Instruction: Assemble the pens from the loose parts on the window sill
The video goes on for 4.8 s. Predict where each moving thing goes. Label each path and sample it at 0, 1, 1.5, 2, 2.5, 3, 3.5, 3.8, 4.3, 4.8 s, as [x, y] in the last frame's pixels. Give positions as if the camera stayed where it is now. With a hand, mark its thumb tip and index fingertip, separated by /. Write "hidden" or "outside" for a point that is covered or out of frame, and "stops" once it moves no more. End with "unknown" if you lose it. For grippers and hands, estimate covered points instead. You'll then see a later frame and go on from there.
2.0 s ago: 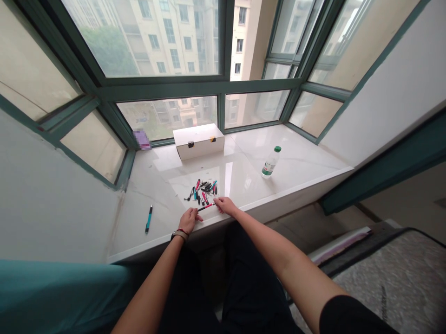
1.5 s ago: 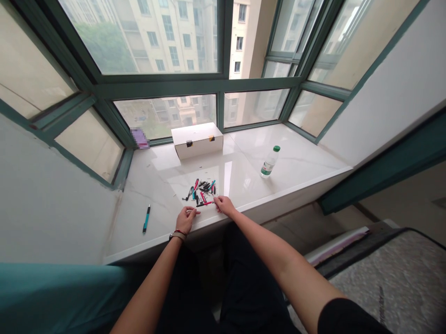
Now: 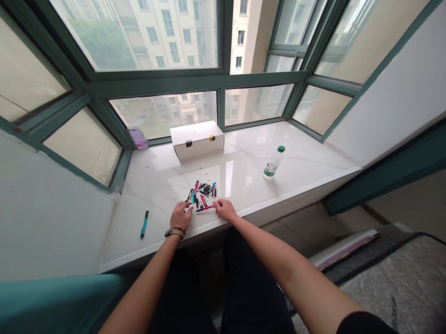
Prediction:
left hand: [192, 207]/[192, 203] [198, 214]/[199, 213] [197, 214]/[199, 217] [197, 214]/[199, 219] [201, 214]/[199, 214] [201, 216]/[201, 221] [204, 218]/[200, 215] [203, 218]/[201, 217] [204, 215]/[205, 217] [204, 215]/[204, 221]

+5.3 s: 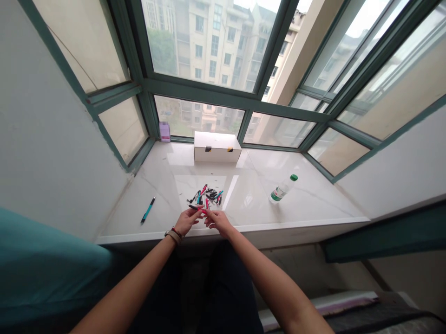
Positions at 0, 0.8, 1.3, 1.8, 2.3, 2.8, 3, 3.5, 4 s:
black pen grip section: [193, 207] [188, 206] [188, 206] [197, 210] [206, 213] stops
left hand: [201, 210]/[203, 206] [196, 208]/[198, 209] [197, 207]/[197, 211] [202, 217]/[204, 212] [203, 218]/[203, 218] [206, 217]/[205, 224] [205, 215]/[206, 223] [204, 216]/[203, 217] [201, 215]/[200, 219]
right hand: [208, 209]/[204, 217] [203, 215]/[200, 215] [204, 218]/[201, 215] [206, 208]/[207, 217] [208, 207]/[209, 218] [208, 206]/[210, 218] [208, 208]/[210, 215] [208, 214]/[210, 216] [207, 212]/[207, 212]

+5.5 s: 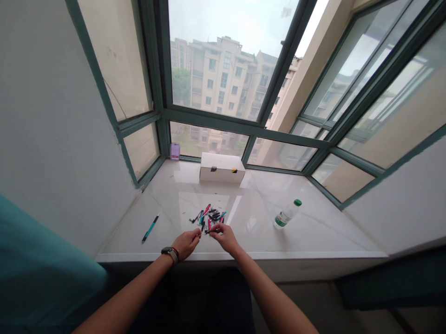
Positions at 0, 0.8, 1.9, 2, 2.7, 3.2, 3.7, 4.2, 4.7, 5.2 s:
red pen barrel: [199, 235] hidden hidden hidden hidden hidden hidden hidden [188, 224] [199, 224]
black pen grip section: [215, 232] [216, 216] hidden hidden hidden hidden hidden hidden hidden hidden
left hand: [199, 236]/[200, 239] [185, 230]/[187, 234] [188, 232]/[190, 236] [188, 232]/[190, 236] [190, 233]/[192, 234] [191, 226]/[192, 228] [200, 217]/[199, 221] [199, 210]/[199, 218] [189, 222]/[188, 216] [202, 220]/[201, 219]
right hand: [211, 233]/[211, 231] [218, 216]/[217, 218] [213, 214]/[213, 216] [219, 216]/[216, 220] [234, 234]/[233, 232] stops

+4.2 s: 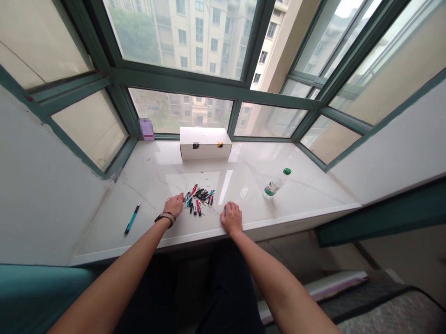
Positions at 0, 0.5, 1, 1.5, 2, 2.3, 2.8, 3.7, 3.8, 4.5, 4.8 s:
red pen barrel: hidden [172, 211] [185, 209] [175, 211] [185, 209] [185, 209] [185, 209] [185, 209] hidden hidden hidden
teal pen with black grip: [132, 220] [132, 220] [132, 220] [132, 220] [132, 220] [132, 220] [132, 219] [160, 209] [171, 211] [181, 219] [183, 218]
left hand: [183, 194]/[185, 202] [174, 208]/[171, 202] [188, 204]/[186, 204] [182, 202]/[176, 200] [184, 195]/[179, 192] [175, 209]/[174, 204] [139, 219]/[136, 215] [163, 210]/[163, 209] [173, 212]/[172, 212] [180, 221]/[178, 219] [181, 222]/[179, 220]
right hand: [225, 212]/[224, 209] [225, 213]/[224, 209] [225, 212]/[224, 208] [225, 212]/[225, 208] [225, 213]/[225, 208] [225, 212]/[225, 208] [225, 213]/[225, 208] [225, 213]/[225, 209] [224, 214]/[223, 210] [193, 213]/[192, 228] [195, 214]/[194, 228]

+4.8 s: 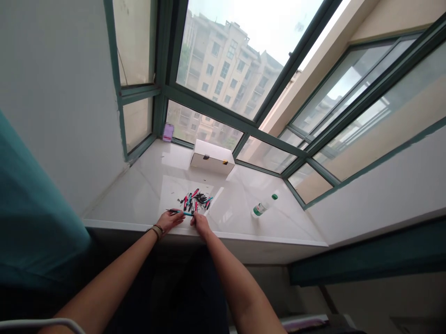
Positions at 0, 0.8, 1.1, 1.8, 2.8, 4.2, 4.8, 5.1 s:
right hand: [196, 211]/[192, 222] [193, 214]/[191, 224] [196, 212]/[191, 224] [192, 215]/[191, 225] [193, 215]/[191, 223] [188, 219]/[188, 220] [191, 217]/[191, 217] [201, 203]/[200, 204]

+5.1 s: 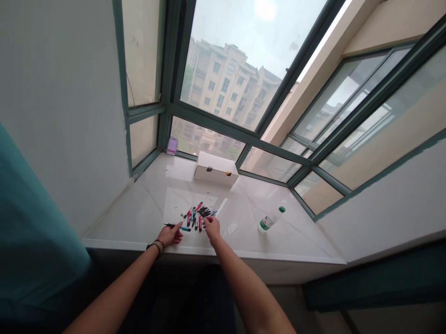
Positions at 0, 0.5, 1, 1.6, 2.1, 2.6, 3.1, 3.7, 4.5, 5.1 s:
teal pen with black grip: [178, 227] [179, 229] [177, 227] [176, 227] [180, 229] [187, 232] [185, 230] [189, 225] [190, 233] [191, 228]
left hand: [184, 224]/[180, 232] [184, 224]/[181, 231] [182, 224]/[180, 231] [183, 224]/[180, 231] [183, 225]/[182, 233] [191, 230]/[190, 237] [182, 225]/[182, 223] [187, 217]/[185, 219] [200, 225]/[197, 225] [189, 233]/[192, 229]
right hand: [205, 219]/[204, 220] [202, 235]/[200, 233] [220, 229]/[222, 225] [214, 230]/[216, 218] [199, 230]/[195, 237] [197, 230]/[195, 241] [199, 227]/[196, 241] [193, 235]/[191, 239] [184, 245]/[184, 249] [194, 224]/[193, 239]

